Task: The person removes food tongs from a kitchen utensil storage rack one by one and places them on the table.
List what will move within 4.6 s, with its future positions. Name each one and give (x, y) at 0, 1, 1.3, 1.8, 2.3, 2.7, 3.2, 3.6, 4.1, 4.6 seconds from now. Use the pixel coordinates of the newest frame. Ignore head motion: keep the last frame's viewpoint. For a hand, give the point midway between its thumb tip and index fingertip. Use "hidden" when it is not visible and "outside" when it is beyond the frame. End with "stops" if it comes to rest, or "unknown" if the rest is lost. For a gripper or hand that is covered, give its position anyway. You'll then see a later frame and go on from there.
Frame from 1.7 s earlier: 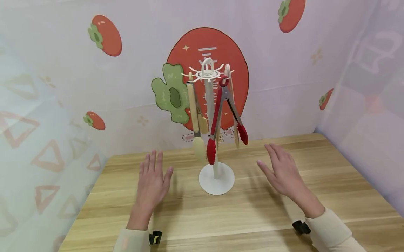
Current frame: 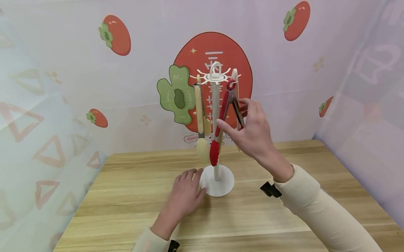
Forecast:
red silicone and steel tongs: (222, 115) (233, 116) (243, 122) (264, 140) (275, 160) (279, 169) (282, 174) (286, 177) (289, 182) (290, 185)
left hand: (201, 180) (206, 183) (204, 183) (199, 180) (191, 173) (189, 169) (185, 162) (183, 157) (182, 150) (181, 142)
right hand: (227, 112) (235, 112) (245, 118) (265, 134) (275, 152) (278, 161) (281, 164) (286, 169) (289, 174) (291, 176)

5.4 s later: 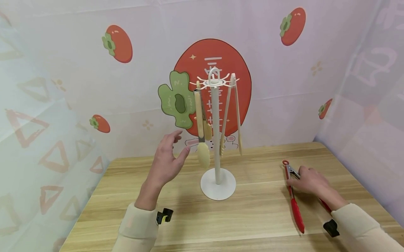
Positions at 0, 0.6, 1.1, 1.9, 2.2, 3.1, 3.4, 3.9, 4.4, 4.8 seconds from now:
red silicone and steel tongs: (291, 189) (291, 190) (308, 186) stops
cream silicone and steel tongs: (200, 125) (200, 125) (200, 125) (200, 125) (200, 125) (201, 125) (199, 125) (195, 124) (189, 124) (182, 131)
left hand: (183, 139) (184, 138) (187, 133) (198, 115) (199, 111) (202, 111) (199, 110) (194, 108) (186, 108) (180, 117)
right hand: (293, 181) (292, 182) (285, 176) (265, 175) (264, 175) (259, 177) (257, 173) (255, 169) (249, 162) (244, 154)

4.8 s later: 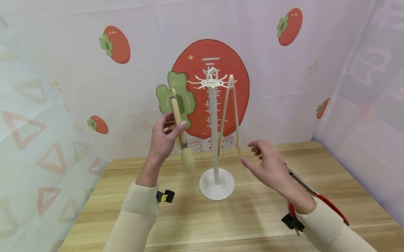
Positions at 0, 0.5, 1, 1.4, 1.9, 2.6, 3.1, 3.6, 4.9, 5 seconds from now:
cream silicone and steel tongs: (180, 132) (176, 144) (171, 156) (166, 165) (163, 177) (155, 190) (151, 195) (148, 199) (145, 206) (145, 207)
left hand: (178, 118) (173, 130) (168, 142) (163, 152) (159, 163) (151, 174) (146, 182) (142, 188) (136, 193) (136, 195)
right hand: (242, 154) (242, 149) (242, 149) (242, 150) (241, 148) (237, 142) (237, 138) (237, 135) (239, 124) (238, 124)

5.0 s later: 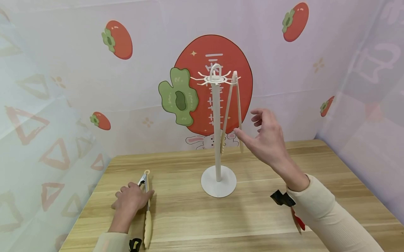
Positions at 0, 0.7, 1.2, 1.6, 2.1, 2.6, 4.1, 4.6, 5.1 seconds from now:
cream silicone and steel tongs: (147, 204) (147, 207) (147, 207) (147, 207) (129, 205) stops
left hand: (138, 191) (138, 194) (139, 195) (139, 192) (141, 187) (146, 183) (168, 167) (174, 164) (179, 164)
right hand: (242, 122) (239, 119) (237, 117) (236, 115) (233, 114) (231, 113) stops

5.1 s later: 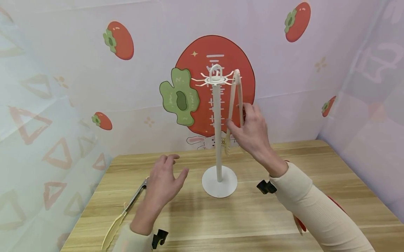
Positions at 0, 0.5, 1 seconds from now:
slim beige plastic tongs: (236, 111) (239, 110) (244, 110)
left hand: (179, 165) (183, 168) (184, 172)
right hand: (230, 113) (235, 112) (240, 111)

